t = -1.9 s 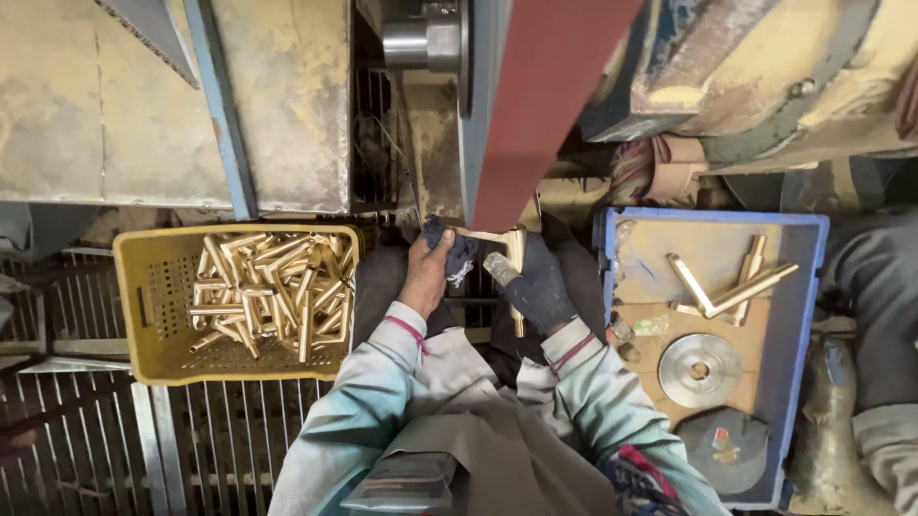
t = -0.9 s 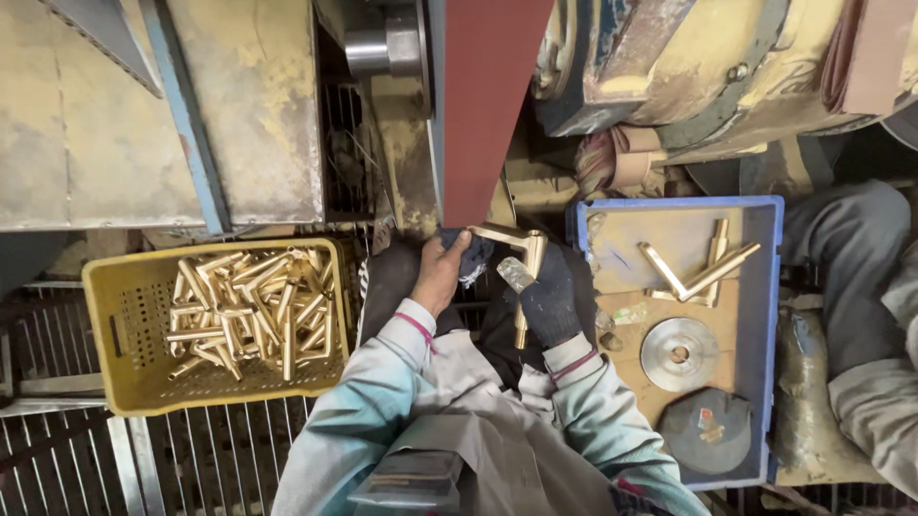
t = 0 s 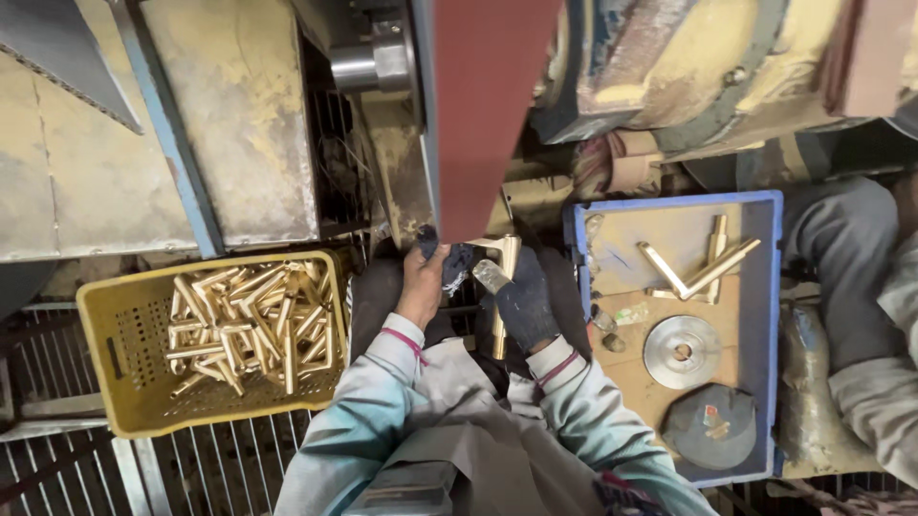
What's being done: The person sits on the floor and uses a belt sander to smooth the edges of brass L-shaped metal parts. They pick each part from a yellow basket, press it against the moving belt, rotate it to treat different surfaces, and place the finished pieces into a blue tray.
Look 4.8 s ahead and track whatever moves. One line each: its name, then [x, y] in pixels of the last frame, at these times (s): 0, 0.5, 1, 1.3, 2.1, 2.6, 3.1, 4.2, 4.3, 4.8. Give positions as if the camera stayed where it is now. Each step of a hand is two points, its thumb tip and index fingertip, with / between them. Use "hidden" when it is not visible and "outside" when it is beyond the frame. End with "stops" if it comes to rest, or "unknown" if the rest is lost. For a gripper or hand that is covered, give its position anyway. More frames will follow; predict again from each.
brass L-shaped part: [506, 254] [493, 247] [563, 296] [547, 347] [539, 364] [535, 288] [516, 262] [486, 245] [501, 264] [551, 387]
dark blue rag: [450, 258] [441, 255] [475, 289] [465, 349] [458, 370] [468, 283] [452, 266] [432, 259] [430, 277] [461, 411]
left hand: [450, 228]/[458, 230] [442, 221]/[450, 226] [486, 279]/[480, 255] [479, 361]/[470, 310] [472, 384]/[463, 331] [472, 269]/[481, 257] [455, 240]/[464, 239] [432, 223]/[437, 222] [432, 249]/[435, 239] [483, 418]/[463, 377]
right hand: [474, 265]/[487, 253] [469, 262]/[481, 255] [529, 307]/[553, 263] [548, 347]/[571, 298] [537, 354]/[564, 303] [519, 310]/[542, 270] [494, 274]/[510, 253] [482, 268]/[488, 253] [492, 285]/[495, 255] [549, 352]/[555, 311]

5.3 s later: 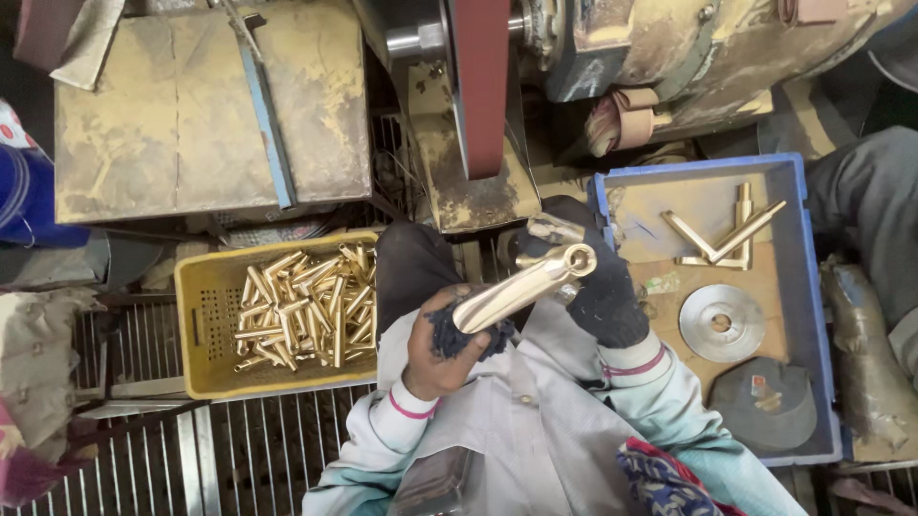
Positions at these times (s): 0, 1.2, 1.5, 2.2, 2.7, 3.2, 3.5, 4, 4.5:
brass L-shaped part: [529, 285] [327, 278] [325, 336] [335, 330] stops
dark blue rag: [463, 333] [362, 314] [347, 349] [360, 320] [333, 273] [400, 241] [405, 232] [394, 232] [406, 241]
left hand: [482, 337]/[465, 295] [341, 290]/[350, 288] [317, 319]/[330, 322] [370, 295]/[363, 301] [343, 257]/[329, 251] [408, 244]/[388, 218] [409, 233]/[391, 210] [403, 237]/[380, 211] [407, 246]/[394, 222]
right hand: [534, 278]/[525, 249] [456, 280]/[443, 260] [468, 274]/[460, 258] [458, 270]/[452, 256] [463, 265]/[454, 254] [463, 258]/[457, 247] [472, 251]/[467, 239] [488, 232]/[484, 219] [542, 208]/[544, 188]

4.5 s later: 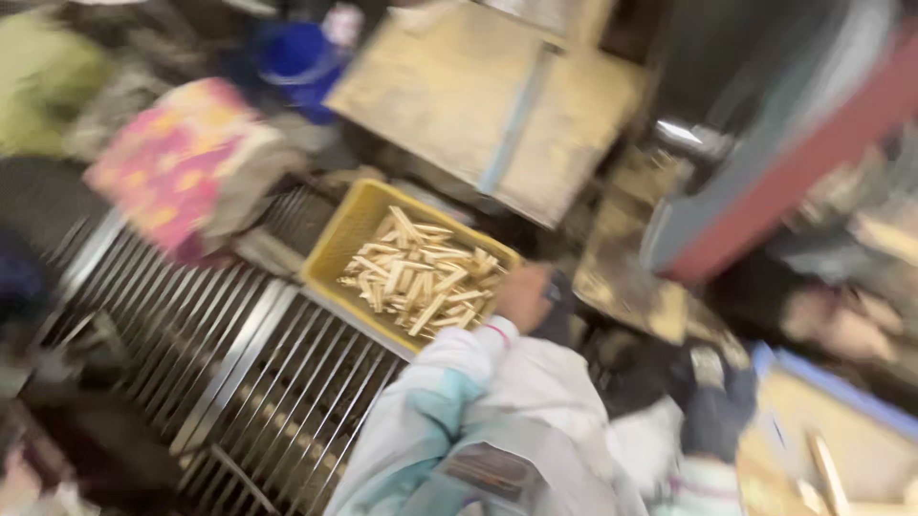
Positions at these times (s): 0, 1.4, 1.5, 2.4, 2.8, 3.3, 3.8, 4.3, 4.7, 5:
dark blue rag: [555, 291] [535, 301] [535, 301] [542, 290] [539, 290] [538, 291] stops
left hand: [552, 296]/[557, 271] [542, 299]/[539, 279] [543, 298]/[539, 278] [551, 288]/[550, 264] [550, 291]/[548, 263] [551, 288]/[549, 261] [548, 289]/[543, 264] stops
right hand: [702, 352]/[716, 336] [753, 390]/[757, 372] [742, 386]/[756, 373] [725, 371]/[739, 356] [727, 370]/[740, 356] [724, 369]/[739, 356] [732, 369]/[746, 356] [732, 367]/[746, 354] [728, 367]/[743, 354] [728, 365]/[737, 351]

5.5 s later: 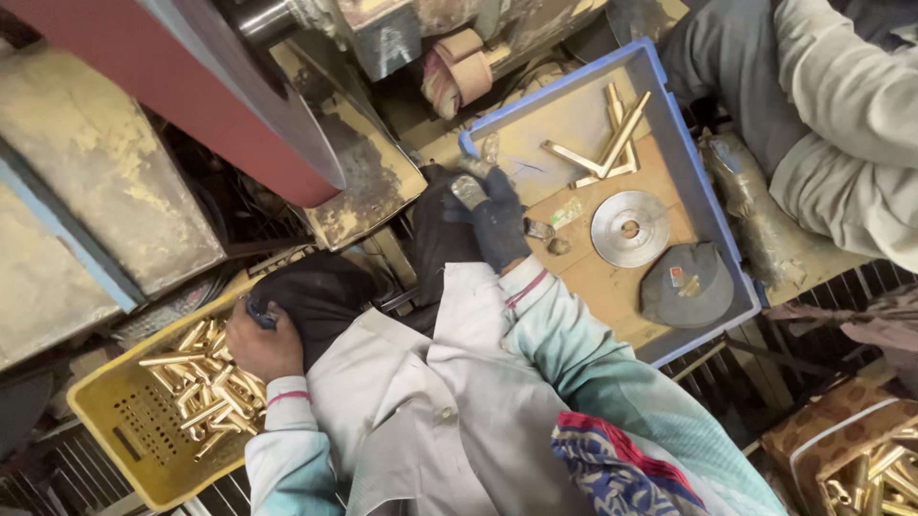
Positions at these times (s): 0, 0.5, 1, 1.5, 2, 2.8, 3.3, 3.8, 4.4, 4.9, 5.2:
brass L-shaped part: [624, 140] [624, 140] [624, 140] [627, 145] [620, 154] [467, 271] [384, 332] [379, 297] [365, 261] [378, 277] [384, 282]
brass L-shaped part: [611, 156] [611, 156] [596, 153] [564, 142] stops
dark blue rag: [261, 311] [258, 312] [264, 302] [262, 304] [266, 294] [417, 306] [373, 357] [375, 328] [368, 289] [381, 305] [386, 312]
left hand: [270, 295]/[237, 287] [271, 295]/[237, 285] [275, 286]/[241, 277] [273, 287]/[240, 278] [277, 277]/[244, 268] [410, 293]/[420, 278] [348, 335]/[343, 321] [348, 304]/[348, 289] [335, 260]/[340, 255] [351, 278]/[360, 273] [356, 284]/[365, 280]
right hand: [468, 175]/[466, 156] [576, 184]/[604, 152] [576, 167]/[595, 161] [575, 171]/[578, 155] [580, 177]/[573, 164] [517, 217]/[482, 204] [393, 337]/[367, 305] [387, 293]/[373, 266] [357, 243]/[355, 234] [364, 251]/[368, 245] [370, 250]/[373, 243]

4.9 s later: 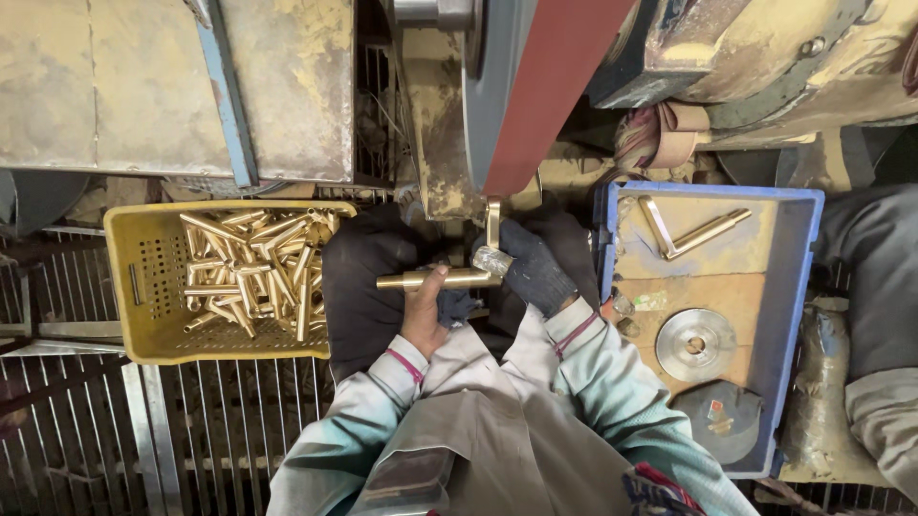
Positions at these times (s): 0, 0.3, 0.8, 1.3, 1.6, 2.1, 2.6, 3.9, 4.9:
brass L-shaped part: [466, 277] [467, 283] [466, 255] [470, 274] [467, 277] [465, 311] [461, 317] [476, 294] [471, 250]
dark blue rag: [456, 304] [456, 312] [456, 284] [456, 298] [456, 295] [449, 326] [450, 335] [464, 319] [463, 281]
left hand: [444, 266]/[450, 264] [444, 272]/[450, 271] [443, 240]/[441, 240] [447, 261]/[451, 253] [442, 260]/[444, 247] [437, 297]/[438, 276] [437, 309]/[434, 285] [453, 292]/[455, 279] [446, 243]/[451, 242]
right hand: [479, 255]/[483, 250] [480, 254]/[482, 246] [486, 227]/[484, 221] [484, 239]/[486, 235] [485, 284]/[484, 251] [484, 336]/[485, 300] [485, 358]/[490, 312] [520, 259]/[495, 240] [498, 248]/[496, 215]

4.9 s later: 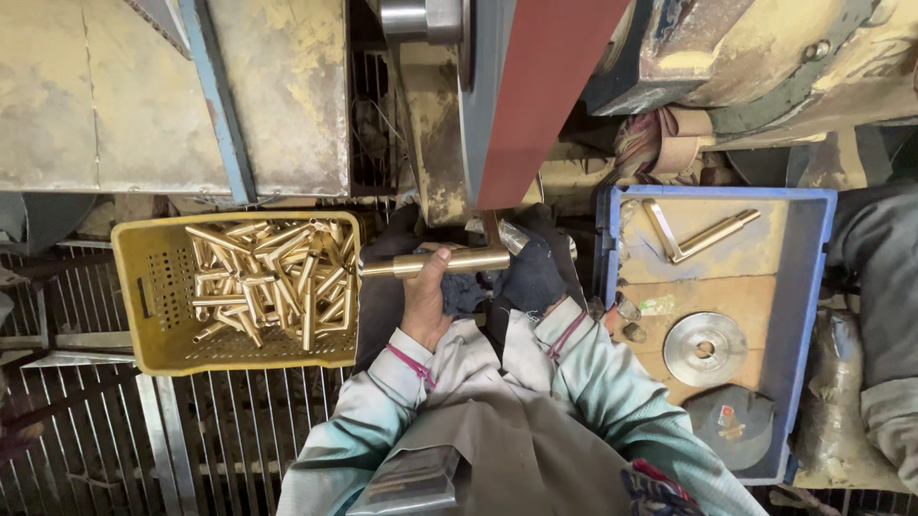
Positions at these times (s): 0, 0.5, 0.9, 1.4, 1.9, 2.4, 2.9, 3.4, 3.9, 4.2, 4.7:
brass L-shaped part: [470, 259] [466, 239] [462, 231] [460, 209] [479, 325] [489, 355] [517, 319] [514, 331] [549, 304] [549, 313] [498, 318]
dark blue rag: [463, 291] [460, 269] [460, 259] [462, 235] [485, 368] [463, 394] [460, 367] [364, 343] [356, 314] [417, 323] [423, 354]
left hand: [445, 254]/[451, 252] [441, 228]/[446, 225] [440, 213]/[444, 211] [440, 180]/[446, 181] [470, 345]/[458, 327] [504, 407]/[479, 395] [461, 373]/[467, 344] [385, 332]/[359, 319] [371, 309]/[343, 286] [418, 322]/[426, 293] [448, 361]/[438, 319]
right hand: [498, 256]/[495, 224] [485, 245]/[484, 219] [477, 234]/[477, 209] [472, 227]/[475, 202] [487, 318]/[483, 286] [509, 370]/[498, 329] [496, 358]/[482, 323] [520, 312]/[501, 285] [530, 315]/[540, 277] [541, 345]/[523, 307] [511, 319]/[512, 275]

